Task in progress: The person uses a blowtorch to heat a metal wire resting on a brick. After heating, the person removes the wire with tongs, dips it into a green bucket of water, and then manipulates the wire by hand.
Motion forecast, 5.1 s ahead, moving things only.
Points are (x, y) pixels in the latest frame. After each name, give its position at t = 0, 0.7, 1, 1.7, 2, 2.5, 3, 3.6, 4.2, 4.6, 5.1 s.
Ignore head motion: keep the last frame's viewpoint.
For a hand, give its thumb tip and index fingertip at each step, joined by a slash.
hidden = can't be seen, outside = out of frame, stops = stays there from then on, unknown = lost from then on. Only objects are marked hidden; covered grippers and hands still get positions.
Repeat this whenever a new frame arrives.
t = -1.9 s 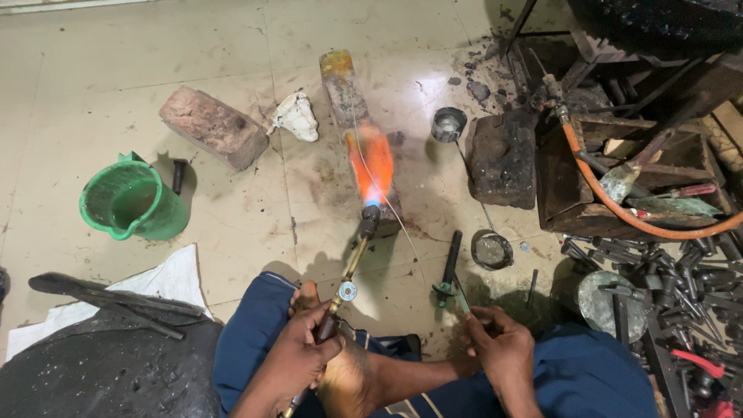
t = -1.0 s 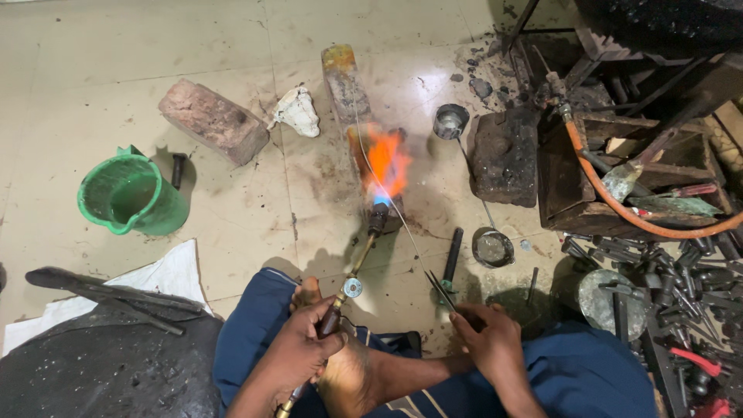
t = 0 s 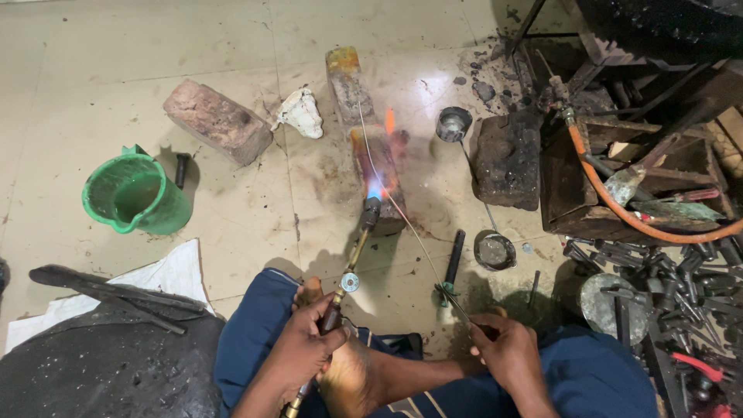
brass gas blowtorch: (348, 282) (349, 284) (349, 284) (346, 284) (346, 284) (347, 284) (349, 297) (346, 291) (344, 285) (347, 288) (349, 281)
metal tweezer tongs: (462, 313) (470, 303) (470, 302) (470, 300) (470, 301) (469, 300) (471, 299) (469, 303) (462, 306) (460, 305) (492, 294)
left hand: (348, 332)/(345, 296) (345, 335)/(346, 298) (346, 335)/(346, 298) (344, 333)/(345, 297) (344, 333)/(342, 296) (344, 334)/(343, 296) (337, 349)/(346, 304) (342, 342)/(341, 299) (342, 337)/(339, 297) stops
right hand: (473, 328)/(475, 321) (479, 320)/(480, 312) (479, 319)/(479, 312) (479, 317)/(479, 310) (478, 317)/(479, 310) (478, 318)/(479, 311) (479, 316)/(480, 310) (477, 318)/(479, 312) (474, 321)/(478, 313) (472, 322)/(477, 312) (506, 313)/(507, 300)

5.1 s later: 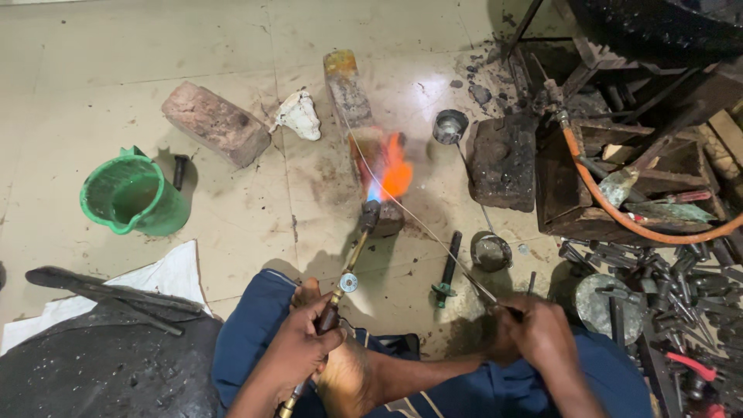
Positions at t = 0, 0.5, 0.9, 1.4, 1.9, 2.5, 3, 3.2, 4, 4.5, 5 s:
metal tweezer tongs: (489, 295) (501, 284) (499, 286) (495, 286) (497, 285) stops
long thin metal wire: (390, 197) (398, 196) (403, 198) stops
right hand: (502, 313)/(503, 300) (520, 306)/(521, 291) (516, 302)/(517, 292) (511, 301)/(514, 293) (514, 301)/(519, 292) (514, 302)/(520, 292) stops

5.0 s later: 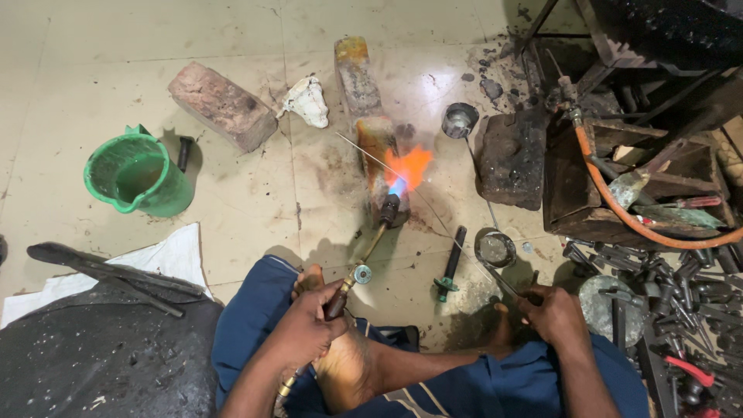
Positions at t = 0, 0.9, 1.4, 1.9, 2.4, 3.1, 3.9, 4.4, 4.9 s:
brass gas blowtorch: (360, 275) (344, 267) (351, 274) (350, 270) (347, 250) (349, 232) (349, 228) (351, 216) (347, 216)
metal tweezer tongs: (503, 284) (506, 291) (486, 271) (483, 275) (474, 285) (425, 274) (425, 276) (421, 251) (405, 254)
long thin metal wire: (414, 192) (414, 191) (411, 188) (405, 184) (415, 188) (408, 163) (399, 186) (381, 155) (382, 157)
left hand: (348, 323)/(355, 284) (346, 316)/(346, 281) (348, 321)/(347, 283) (347, 318)/(346, 279) (340, 304)/(339, 269) (342, 281)/(342, 248) (341, 276)/(345, 251) (345, 263)/(348, 252) (342, 265)/(344, 239)
right hand: (520, 303)/(524, 293) (518, 305)/(523, 292) (496, 287)/(498, 274) (497, 283)/(495, 274) (497, 297)/(492, 292) (440, 287)/(439, 279) (440, 292)/(438, 289) (434, 262)/(431, 261) (413, 262)/(414, 260)

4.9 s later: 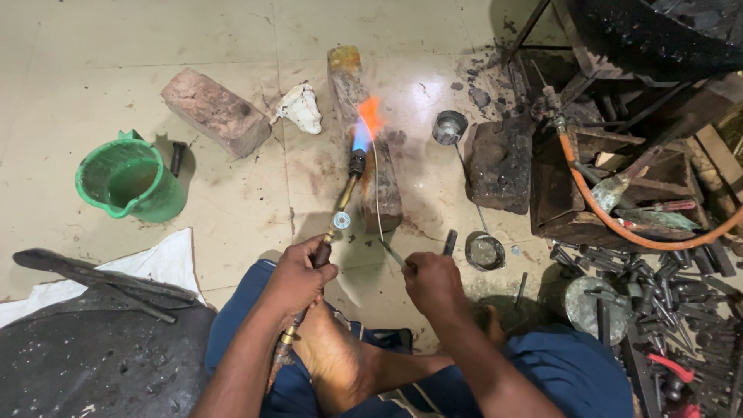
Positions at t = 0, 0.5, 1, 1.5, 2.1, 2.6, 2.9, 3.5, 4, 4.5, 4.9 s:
brass gas blowtorch: (340, 221) (347, 209) (349, 218) (342, 236) (341, 242) (339, 252) (336, 253) (337, 252) (331, 220) (329, 179) (327, 177)
metal tweezer tongs: (397, 258) (398, 249) (401, 249) (408, 253) (456, 277) (455, 279) (455, 280) (454, 280) (449, 285) (442, 279) (441, 279)
long thin metal wire: (375, 163) (375, 167) (376, 173) (377, 183) stops
left hand: (335, 269)/(338, 243) (338, 256)/(337, 250) (336, 265)/(338, 253) (326, 286)/(316, 283) (328, 291)/(329, 281) (322, 301)/(330, 279) (323, 303)/(325, 292) (325, 302)/(325, 292) (324, 268)/(317, 265) (327, 226)/(320, 222) (324, 223)/(316, 221)
right hand: (405, 266)/(406, 264) (402, 257)/(406, 255) (408, 261)/(412, 260) (416, 267)/(422, 262) (460, 291)/(466, 283) (459, 291)/(466, 286) (459, 291)/(465, 285) (459, 291)/(464, 286) (455, 301)/(461, 295) (450, 296)/(456, 290) (448, 295)/(455, 290)

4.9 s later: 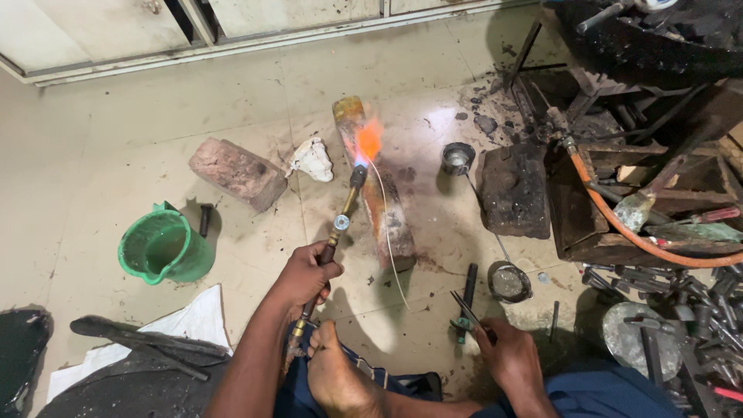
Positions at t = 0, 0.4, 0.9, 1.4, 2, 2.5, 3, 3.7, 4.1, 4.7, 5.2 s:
brass gas blowtorch: (340, 223) (340, 224) (338, 231) (335, 228) (333, 226) (329, 217) (331, 210) (328, 203) (325, 189) stops
left hand: (341, 268)/(333, 266) (341, 269)/(332, 267) (340, 276)/(329, 274) (336, 273)/(326, 272) (333, 271)/(325, 268) (329, 263)/(330, 252) (332, 255)/(325, 252) (330, 248)/(324, 245) (329, 233)/(323, 229) stops

